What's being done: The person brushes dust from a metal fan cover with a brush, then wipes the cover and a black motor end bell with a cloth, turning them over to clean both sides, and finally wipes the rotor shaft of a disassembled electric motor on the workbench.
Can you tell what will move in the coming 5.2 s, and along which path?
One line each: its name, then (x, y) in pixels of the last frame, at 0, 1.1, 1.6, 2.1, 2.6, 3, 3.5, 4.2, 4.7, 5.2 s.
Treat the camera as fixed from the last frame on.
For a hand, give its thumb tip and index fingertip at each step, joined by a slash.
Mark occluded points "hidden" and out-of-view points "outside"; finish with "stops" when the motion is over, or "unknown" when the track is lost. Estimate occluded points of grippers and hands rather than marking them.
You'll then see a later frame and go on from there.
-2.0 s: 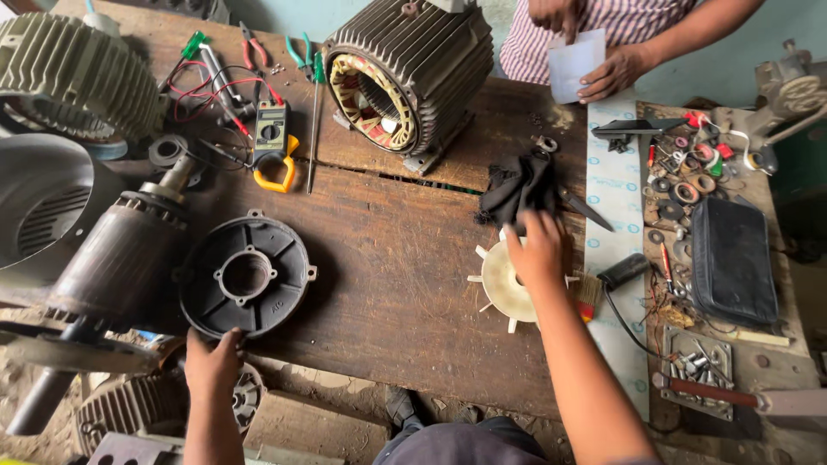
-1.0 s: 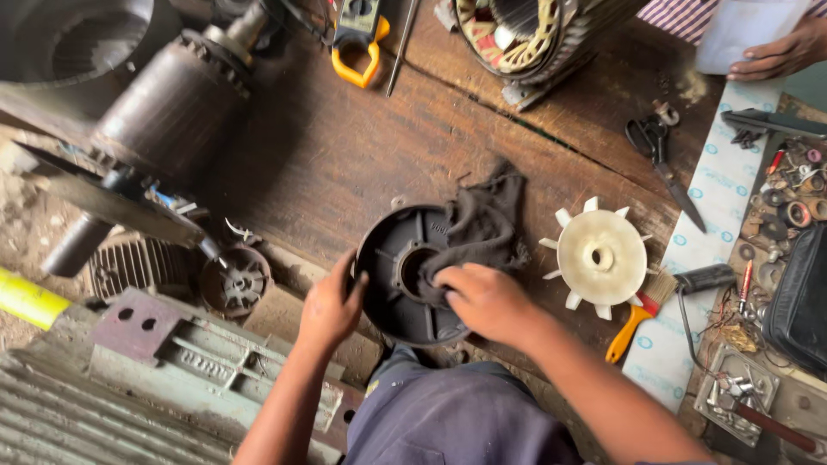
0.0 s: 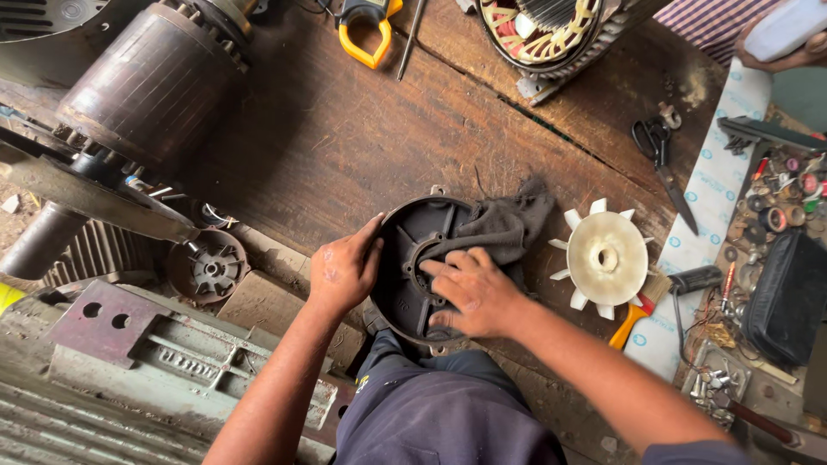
black motor end bell: (438, 269) (437, 270) (437, 266) (434, 269) (433, 264) (431, 261) (432, 263) (424, 260) (431, 255) (437, 252)
left hand: (379, 243)/(381, 214) (387, 227)/(390, 207) (388, 223)/(391, 206) (385, 226)/(386, 208) (381, 219)/(382, 203) (379, 217)/(373, 208) (381, 220)/(376, 213) (373, 216)/(368, 209) (384, 215)/(376, 210) (385, 211)/(378, 207)
right hand: (431, 330)/(438, 291) (437, 315)/(433, 275) (416, 319)/(429, 284) (416, 323)/(438, 274) (430, 281)/(428, 257) (432, 253)/(438, 242) (442, 271)/(436, 261) (411, 288)/(408, 278) (415, 283)/(415, 271) (456, 259)/(460, 253)

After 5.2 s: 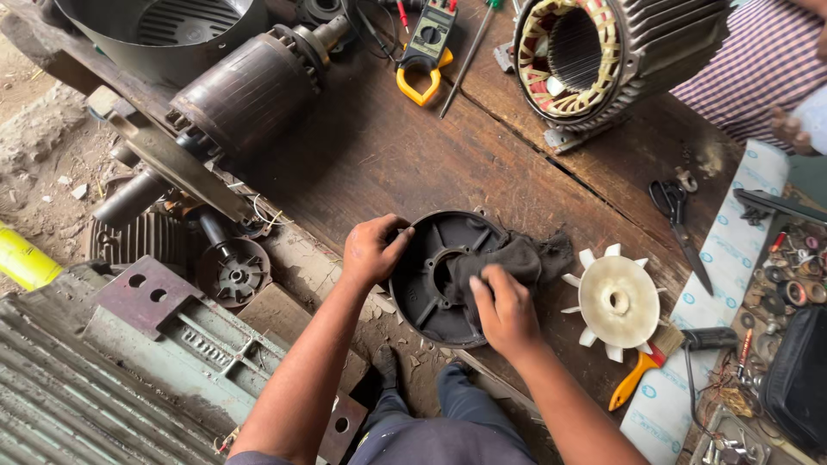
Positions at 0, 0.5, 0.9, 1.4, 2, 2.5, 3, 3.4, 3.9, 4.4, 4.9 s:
black motor end bell: (454, 276) (450, 275) (453, 274) (454, 274) (452, 275) (453, 277) (436, 275) (415, 267) (431, 271) (447, 272) (449, 270)
dark cloth: (517, 262) (517, 269) (520, 266) (520, 268) (498, 278) (525, 249) (519, 248) (505, 250) (513, 254) (525, 259) (530, 260)
left hand: (411, 231)/(404, 227) (409, 230)/(404, 227) (410, 230)/(404, 228) (411, 228)/(404, 226) (408, 230)/(403, 226) (404, 231)/(399, 226) (395, 228)/(387, 222) (375, 222)/(369, 221) (387, 226)/(374, 216) (401, 227)/(395, 224) (403, 227)/(398, 221)
right hand: (471, 285)/(476, 280) (433, 277)/(443, 275) (428, 289)/(440, 287) (433, 282)/(450, 282) (492, 277)/(502, 268) (529, 235)/(534, 232) (455, 256)/(458, 261) (444, 261)/(445, 263) (451, 261)/(453, 266) (462, 258)/(469, 263) (470, 278)/(481, 280)

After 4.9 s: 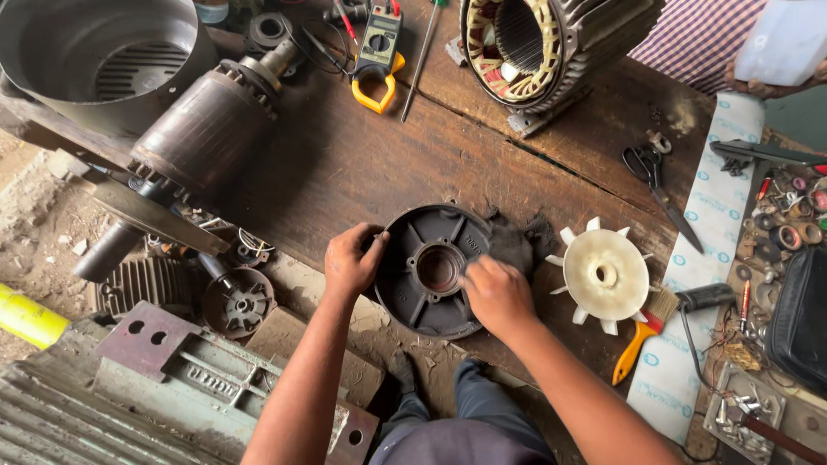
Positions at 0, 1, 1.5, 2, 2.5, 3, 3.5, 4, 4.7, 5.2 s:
dark cloth: (516, 247) (510, 248) (510, 246) (510, 242) (493, 237) (516, 239) stops
left hand: (385, 234)/(380, 229) (390, 232)/(385, 228) (390, 230)/(384, 227) (390, 229)/(385, 225) (395, 229)/(388, 227) stops
right hand: (459, 274)/(471, 274) (454, 269)/(445, 264) (447, 275)/(444, 265) (452, 272)/(452, 263) (494, 241)/(476, 234) (462, 278)/(454, 267) (466, 274)/(449, 269) (473, 278)/(461, 277) (476, 281)/(478, 277) (469, 277)/(466, 276)

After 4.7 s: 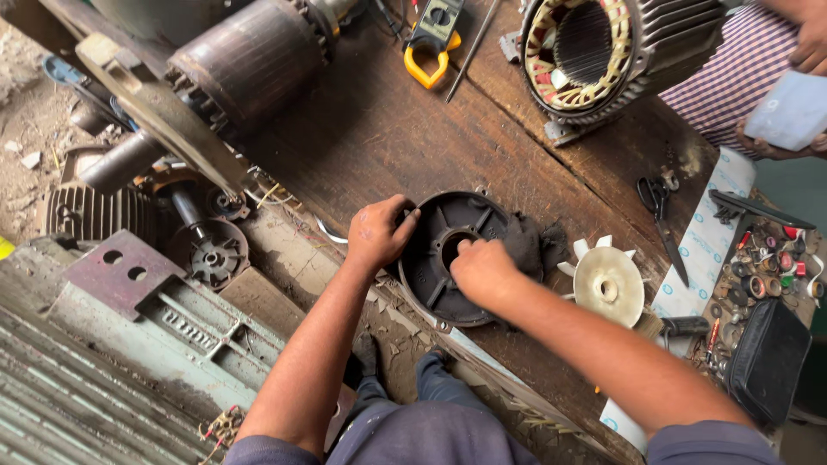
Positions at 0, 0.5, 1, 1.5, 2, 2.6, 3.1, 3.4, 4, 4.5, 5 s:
black motor end bell: (461, 256) (457, 254) (452, 255) (446, 259) (446, 258) (448, 259) (448, 265) (449, 263) (448, 258) stops
dark cloth: (525, 247) (523, 246) (517, 254) (480, 301) (458, 316) (480, 320) (455, 327) (444, 325) (467, 319) (463, 315) (442, 304)
left hand: (418, 213)/(410, 210) (415, 209)/(409, 204) (402, 248)/(372, 217) (389, 250)/(385, 218) (395, 229)/(397, 207) (395, 264)/(384, 230) (387, 252)/(388, 220) (388, 251)/(389, 219) (392, 246)/(395, 214) (392, 241)/(394, 209) (394, 238)/(395, 205)
right hand: (473, 276)/(475, 272) (468, 270)/(464, 269) (461, 276)/(447, 272) (448, 281)/(438, 278) (447, 281)/(442, 280) (436, 269)/(434, 259) (447, 274)/(439, 269) (434, 270)/(428, 260) (454, 278)/(431, 270) (448, 265)/(426, 257) (456, 251)/(454, 249)

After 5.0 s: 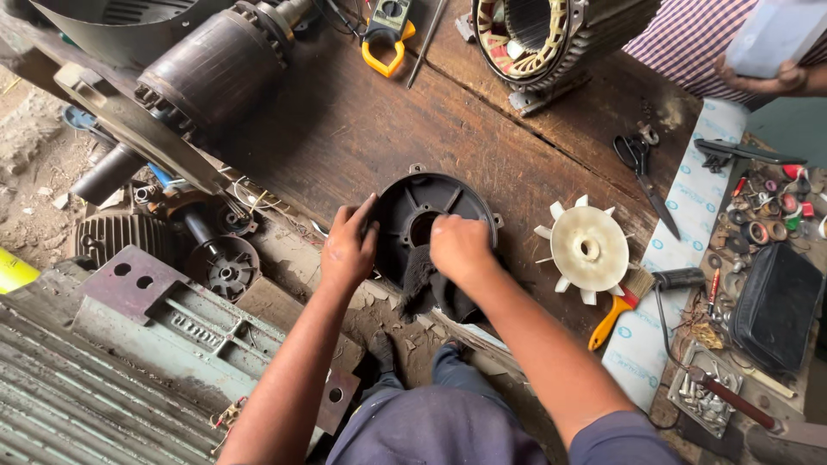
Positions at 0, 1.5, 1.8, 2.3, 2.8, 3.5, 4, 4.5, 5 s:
dark cloth: (437, 287) (452, 292) (439, 289) (430, 281) (476, 290) (463, 303) (448, 308) (429, 302) (420, 294)
left hand: (376, 224)/(373, 193) (379, 201)/(367, 191) (388, 187)/(383, 174) (397, 259)/(335, 223) (501, 367)/(516, 342) (365, 239)/(354, 200) (373, 212)/(370, 188) (374, 205)/(372, 194) (375, 208)/(372, 200)
right hand: (444, 234)/(443, 233) (440, 229)/(427, 221) (436, 239)/(415, 238) (434, 242)/(411, 238) (430, 230)/(410, 225) (438, 229)/(422, 216) (436, 235)/(420, 221) (436, 241)/(419, 224) (417, 233)/(420, 222)

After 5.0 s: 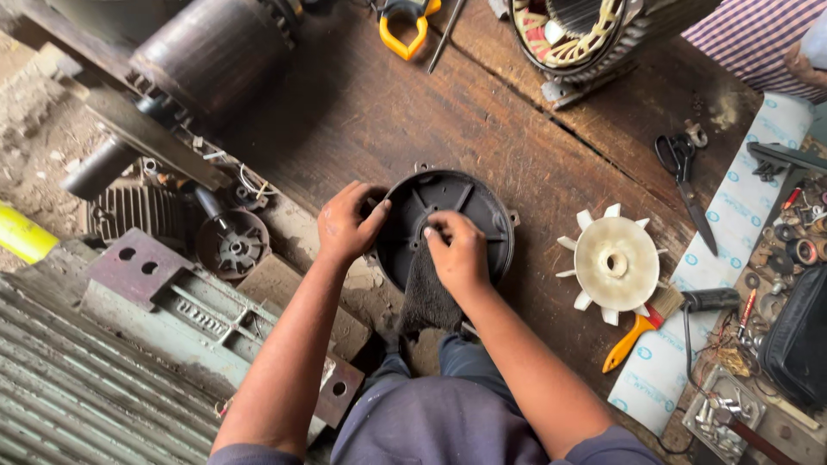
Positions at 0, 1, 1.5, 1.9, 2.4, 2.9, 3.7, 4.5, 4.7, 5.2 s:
dark cloth: (429, 294) (441, 294) (434, 301) (442, 296) (443, 295) (451, 285) (452, 290) (455, 285) (449, 293) (450, 292)
right hand: (430, 230)/(434, 218) (442, 243)/(435, 240) (429, 261)/(424, 240) (466, 236)/(459, 220) (454, 248)/(439, 249) (462, 240)/(465, 236) (457, 239)/(449, 230) (460, 238)/(450, 230) (447, 236)/(446, 229) (459, 231)/(449, 227)

